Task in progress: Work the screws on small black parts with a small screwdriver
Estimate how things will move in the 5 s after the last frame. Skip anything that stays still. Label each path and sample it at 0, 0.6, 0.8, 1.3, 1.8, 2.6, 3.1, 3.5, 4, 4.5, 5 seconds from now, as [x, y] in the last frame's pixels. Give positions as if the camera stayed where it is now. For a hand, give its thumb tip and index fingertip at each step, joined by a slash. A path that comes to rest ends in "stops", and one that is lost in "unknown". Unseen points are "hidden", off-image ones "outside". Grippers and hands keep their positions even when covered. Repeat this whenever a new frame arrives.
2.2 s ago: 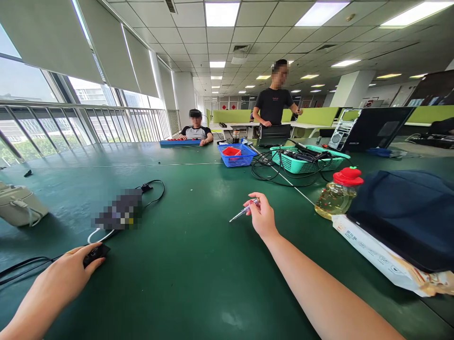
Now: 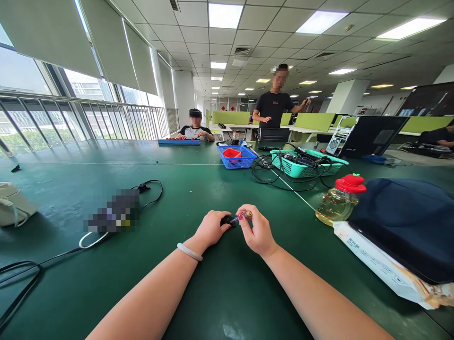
small screwdriver: [243, 215] [240, 217] [240, 218] [242, 217] [242, 220] [244, 225] [244, 221] [246, 222] [245, 225] [242, 228] [239, 232]
right hand: [241, 215]/[237, 212] [238, 218]/[234, 215] [237, 218]/[233, 216] [240, 217]/[236, 215] [238, 218]/[237, 222] [236, 217]/[238, 233] [242, 208]/[242, 223] [244, 209]/[243, 225] [241, 215]/[241, 229] [235, 223]/[240, 234] [231, 228]/[236, 238]

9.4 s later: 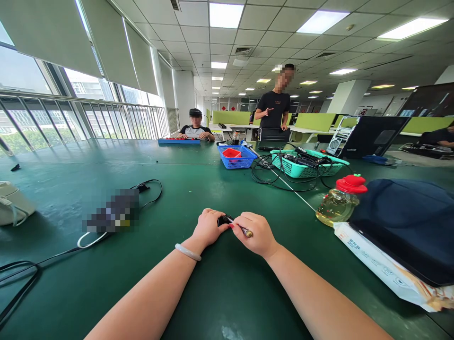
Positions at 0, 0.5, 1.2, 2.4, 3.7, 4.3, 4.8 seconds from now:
right hand: [233, 222]/[236, 232] [237, 220]/[238, 231] [241, 215]/[242, 228] [236, 219]/[238, 230] [237, 215]/[239, 227] [234, 220]/[237, 231] [233, 222]/[234, 231]

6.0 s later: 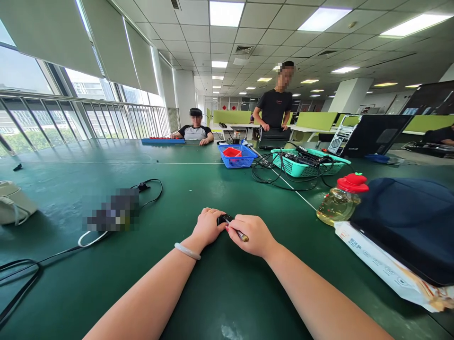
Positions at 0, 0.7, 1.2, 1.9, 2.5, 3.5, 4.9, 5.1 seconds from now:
small screwdriver: [237, 230] [236, 232] [235, 233] [235, 233] [236, 233] [237, 233] [240, 226] [243, 223]

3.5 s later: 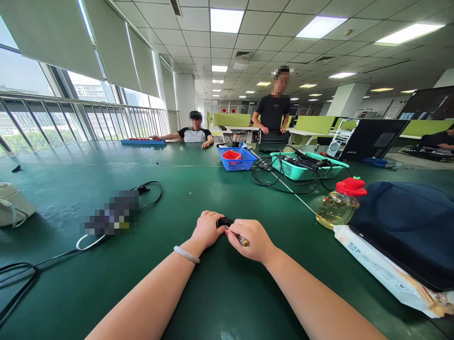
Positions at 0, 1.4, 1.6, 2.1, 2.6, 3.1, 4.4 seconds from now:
small screwdriver: [238, 236] [240, 229] [243, 226] [249, 218] stops
right hand: [229, 230]/[233, 241] [229, 229]/[235, 235] [232, 223]/[237, 232] [242, 204]/[242, 220] [243, 204]/[243, 220] [244, 203]/[243, 221] [250, 203]/[243, 221]

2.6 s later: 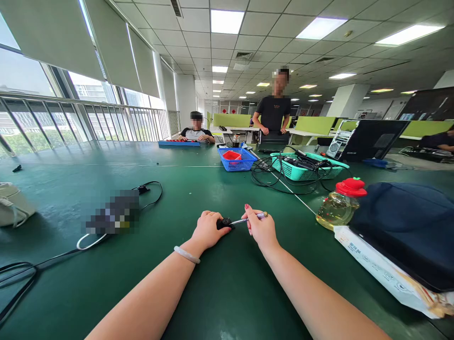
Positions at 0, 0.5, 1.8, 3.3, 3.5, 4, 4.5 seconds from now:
right hand: [243, 204]/[243, 220] [244, 203]/[243, 222] [250, 203]/[243, 221] stops

